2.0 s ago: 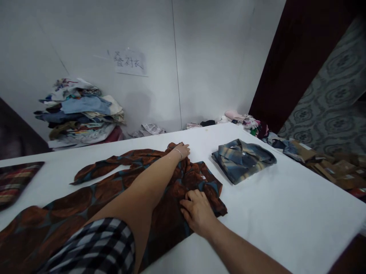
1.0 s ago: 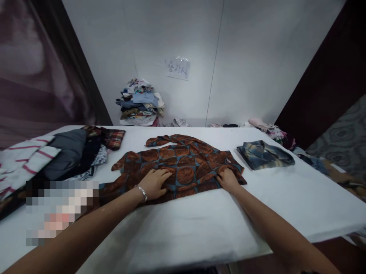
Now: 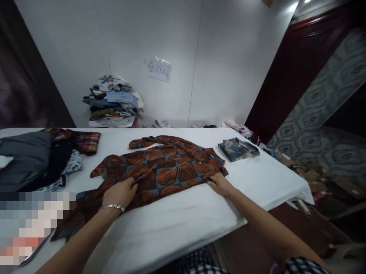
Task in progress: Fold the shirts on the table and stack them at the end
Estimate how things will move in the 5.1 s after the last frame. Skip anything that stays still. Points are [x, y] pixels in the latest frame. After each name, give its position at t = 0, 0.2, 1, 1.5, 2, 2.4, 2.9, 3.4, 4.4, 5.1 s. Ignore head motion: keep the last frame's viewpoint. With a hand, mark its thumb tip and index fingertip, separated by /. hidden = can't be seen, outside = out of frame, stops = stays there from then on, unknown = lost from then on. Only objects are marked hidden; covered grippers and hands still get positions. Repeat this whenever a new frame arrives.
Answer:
brown and blue patterned shirt: [160, 171] [158, 171] [159, 177] [162, 175] [162, 175] [162, 176] [157, 184] [158, 181] [156, 176] [157, 182]
left hand: [136, 184]/[134, 188] [134, 187]/[131, 193] [129, 187]/[131, 186] [114, 181]/[115, 183] [110, 161]/[104, 163] [113, 159]/[111, 159] [132, 165]/[125, 160] [132, 165]/[126, 160] [125, 161]/[129, 160] [126, 187]/[126, 192]
right hand: [209, 182]/[205, 178] [216, 177]/[212, 176] [203, 180]/[201, 172] [204, 182]/[201, 173] [203, 181]/[201, 173] [201, 174]/[199, 169] [149, 144]/[143, 138] unknown

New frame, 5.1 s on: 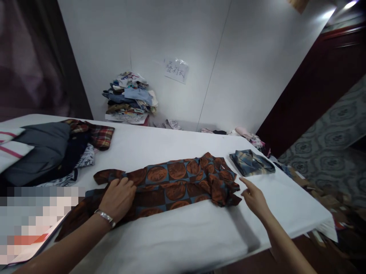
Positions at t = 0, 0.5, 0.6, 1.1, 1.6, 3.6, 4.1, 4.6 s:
left hand: [135, 191]/[134, 196] [140, 179]/[129, 185] [146, 173]/[139, 173] [143, 175]/[136, 170] [140, 184]/[137, 177] [141, 161]/[143, 160] unknown
right hand: [240, 190]/[236, 178] [209, 156]/[210, 153] [214, 156]/[213, 154] [217, 158]/[218, 155] [232, 196]/[229, 191] [217, 155]/[213, 156] [209, 157]/[208, 154] [199, 163]/[200, 160]

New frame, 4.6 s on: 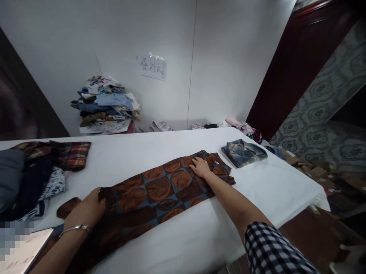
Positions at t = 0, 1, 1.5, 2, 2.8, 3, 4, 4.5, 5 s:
brown and blue patterned shirt: [152, 198] [173, 191] [173, 193] [174, 191] [193, 183] [194, 184] [191, 186] [188, 188] [188, 185]
right hand: [190, 164]/[191, 161] [174, 194]/[172, 183] [181, 192]/[175, 192] [180, 194]/[174, 190] [193, 171]/[189, 167] [188, 179]/[182, 175] [150, 180]/[150, 177] [151, 176]/[149, 174] [175, 202]/[172, 189]

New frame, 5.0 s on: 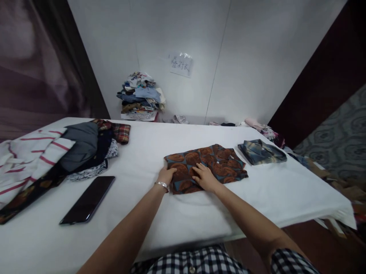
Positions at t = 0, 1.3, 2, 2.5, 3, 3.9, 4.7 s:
brown and blue patterned shirt: [205, 167] [207, 170] [206, 171] [206, 156] [198, 183] stops
left hand: [178, 169]/[176, 166] [196, 175]/[195, 168] [201, 155]/[199, 148] [201, 137]/[199, 129] [176, 193]/[176, 173] [174, 181]/[171, 173] [184, 199]/[193, 187]
right hand: [193, 178]/[191, 169] [212, 174]/[211, 162] [215, 175]/[213, 178] [221, 162]/[220, 158] [223, 198]/[216, 184] [221, 184]/[219, 175] [215, 205]/[210, 206]

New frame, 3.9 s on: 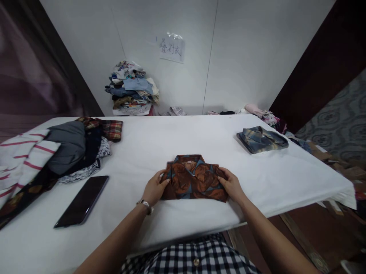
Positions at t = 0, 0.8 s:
left hand: [169, 177]/[166, 168] [181, 194]/[190, 181]
right hand: [219, 177]/[217, 168] [212, 199]/[207, 200]

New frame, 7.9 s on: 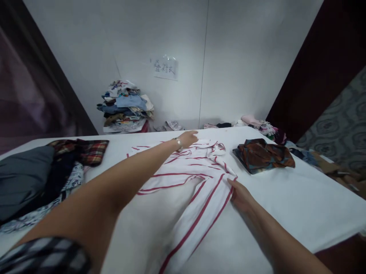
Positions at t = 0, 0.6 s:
white shirt with red stripes: [192, 167] [179, 174]
right hand: [225, 178]/[223, 176] [214, 206]/[209, 203]

